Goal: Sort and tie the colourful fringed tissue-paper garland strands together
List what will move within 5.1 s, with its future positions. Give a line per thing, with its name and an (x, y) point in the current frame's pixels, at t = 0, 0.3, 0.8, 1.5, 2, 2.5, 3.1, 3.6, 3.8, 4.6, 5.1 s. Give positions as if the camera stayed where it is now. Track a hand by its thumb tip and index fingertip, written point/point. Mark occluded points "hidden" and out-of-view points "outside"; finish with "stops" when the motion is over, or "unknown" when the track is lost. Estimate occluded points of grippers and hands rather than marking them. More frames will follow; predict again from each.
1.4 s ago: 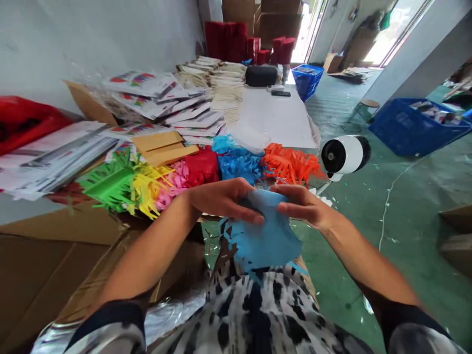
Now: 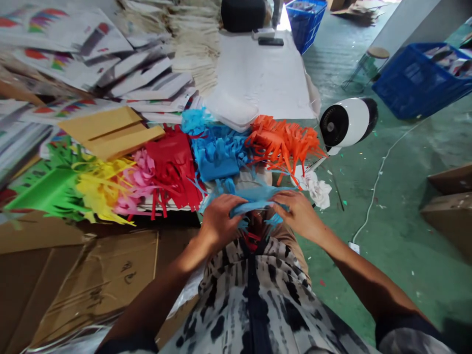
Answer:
light blue fringed tissue sheet: (254, 202) (253, 197) (254, 196) (260, 192) (248, 195) (257, 200) (256, 196) (256, 195) (256, 194) (259, 194) (264, 194)
left hand: (245, 210)/(249, 205) (241, 198)/(238, 202) (241, 197)/(236, 199) (254, 210)/(267, 201) (203, 204)/(213, 208) (255, 212)/(261, 206) (242, 194)/(236, 196) (242, 192)/(235, 197) (242, 193)/(236, 194) (239, 206)/(254, 202) (252, 200)/(256, 199)
right hand: (271, 204)/(267, 205) (270, 193)/(269, 194) (267, 189)/(272, 193) (282, 191)/(276, 181) (269, 210)/(265, 201) (275, 210)/(270, 208) (272, 196)/(276, 201) (270, 191)/(277, 198) (270, 191)/(277, 197) (274, 208)/(266, 199) (274, 200)/(272, 202)

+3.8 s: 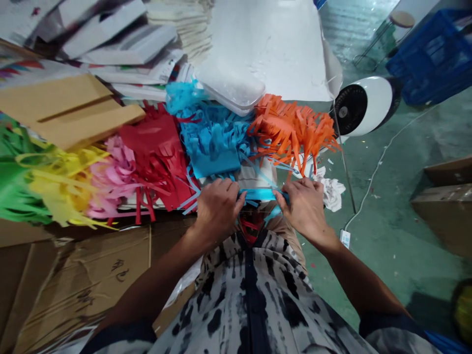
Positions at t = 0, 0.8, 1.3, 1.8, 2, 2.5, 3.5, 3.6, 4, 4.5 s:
light blue fringed tissue sheet: (259, 194) (263, 194) (269, 195) (265, 192) (262, 193) (261, 191) (266, 192) (269, 191) (263, 190) (262, 192)
left hand: (244, 192)/(237, 193) (239, 207)/(257, 203) (256, 202)/(260, 201) (259, 200)/(258, 198) (251, 195)/(250, 197) (245, 189)/(239, 190) (250, 193)/(254, 193) (261, 195)/(259, 197) (258, 194)/(255, 195) (252, 190)/(245, 189)
right hand: (276, 191)/(283, 196) (281, 211)/(271, 200) (281, 204)/(278, 204) (276, 198)/(268, 199) (277, 195)/(276, 196) (276, 188)/(281, 191) (284, 200)/(272, 196) (284, 199)/(272, 196) (269, 192)/(269, 193) (278, 189)/(278, 192)

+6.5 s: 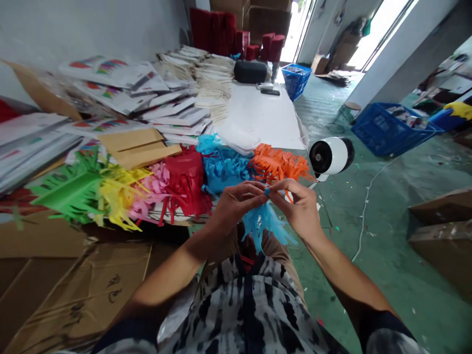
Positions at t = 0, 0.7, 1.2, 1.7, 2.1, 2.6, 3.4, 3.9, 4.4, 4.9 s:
light blue fringed tissue sheet: (261, 216) (231, 202) (222, 195) (222, 190) (221, 191) (231, 207) (248, 220) (249, 219) (251, 223) (254, 224)
left hand: (271, 201)/(265, 201) (245, 176)/(239, 180) (229, 171)/(226, 176) (225, 173)/(222, 178) (227, 172)/(225, 177) (242, 186)/(240, 190) (262, 200)/(253, 197) (264, 202)/(255, 203) (265, 201)/(264, 202) (265, 208)/(260, 207)
right hand: (269, 191)/(269, 196) (253, 184)/(250, 175) (222, 162)/(226, 169) (243, 142)/(242, 144) (233, 144)/(234, 148) (241, 179)/(239, 180) (261, 191)/(260, 196) (267, 196)/(266, 197) (268, 197)/(266, 198) (270, 204)/(270, 205)

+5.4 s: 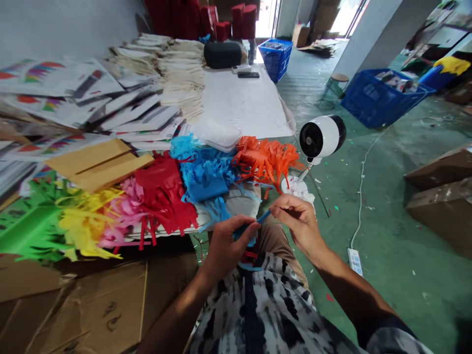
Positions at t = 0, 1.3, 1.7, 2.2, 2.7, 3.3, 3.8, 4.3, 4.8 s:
light blue fringed tissue sheet: (251, 232) (262, 158) stops
light blue fringed tissue sheet: hidden hidden hidden hidden (208, 183) (192, 180) (195, 181) (194, 213) (237, 291)
right hand: (270, 209)/(272, 214) (252, 192)/(241, 188) (214, 193)/(207, 194) (219, 193)/(215, 194) (210, 189)/(206, 187) (204, 182)/(201, 185) (193, 169)/(186, 171) (232, 197)/(227, 201) (240, 271)/(217, 230)

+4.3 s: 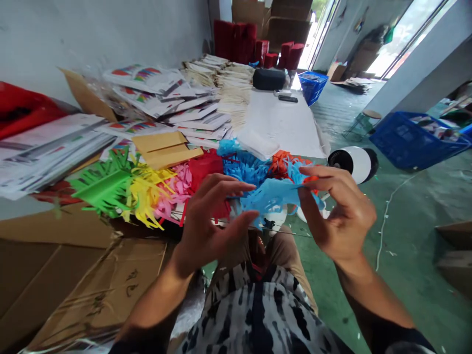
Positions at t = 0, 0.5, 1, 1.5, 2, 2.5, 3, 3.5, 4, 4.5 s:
light blue fringed tissue sheet: (270, 197) (302, 267) (291, 296) (316, 234) (313, 232) (325, 235) (322, 240) (320, 243) (306, 238) (293, 196)
left hand: (254, 209)/(254, 194) (299, 255)/(291, 252) (264, 305)/(278, 294) (273, 222)/(279, 215) (261, 202)/(267, 187) (261, 189)/(264, 188) (254, 179)/(258, 173) (258, 175)/(261, 173) (287, 234)/(290, 249) (279, 209)/(269, 211)
right hand: (302, 192)/(303, 193) (313, 248)/(281, 216) (297, 266)/(301, 263) (319, 228)/(327, 225) (319, 219)/(327, 216) (332, 224)/(341, 222) (324, 231)/(330, 229) (322, 228)/(325, 229) (313, 219)/(311, 217) (312, 190)/(310, 192)

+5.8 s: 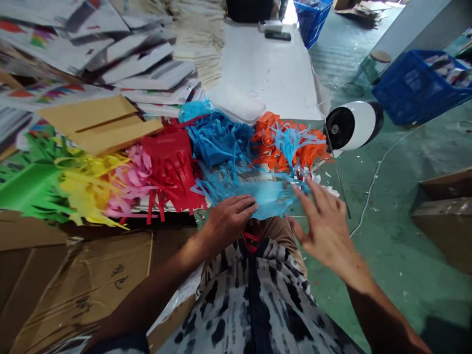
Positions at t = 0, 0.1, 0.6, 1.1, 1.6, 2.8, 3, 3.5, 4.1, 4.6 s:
left hand: (249, 216)/(261, 209) (249, 215)/(259, 208) (239, 196)/(237, 200) (239, 190)/(233, 197) (245, 199)/(256, 194) (254, 205)/(257, 200) (257, 203)/(257, 198) (253, 210)/(254, 206) (241, 199)/(235, 199) (240, 194)/(234, 199)
right hand: (288, 217)/(288, 188) (278, 221)/(270, 200) (268, 193)/(271, 196) (265, 186)/(274, 194) (271, 183)/(276, 183) (271, 203)/(264, 197) (267, 199)/(262, 197) (266, 204)/(261, 204) (268, 193)/(272, 196) (267, 192)/(272, 195)

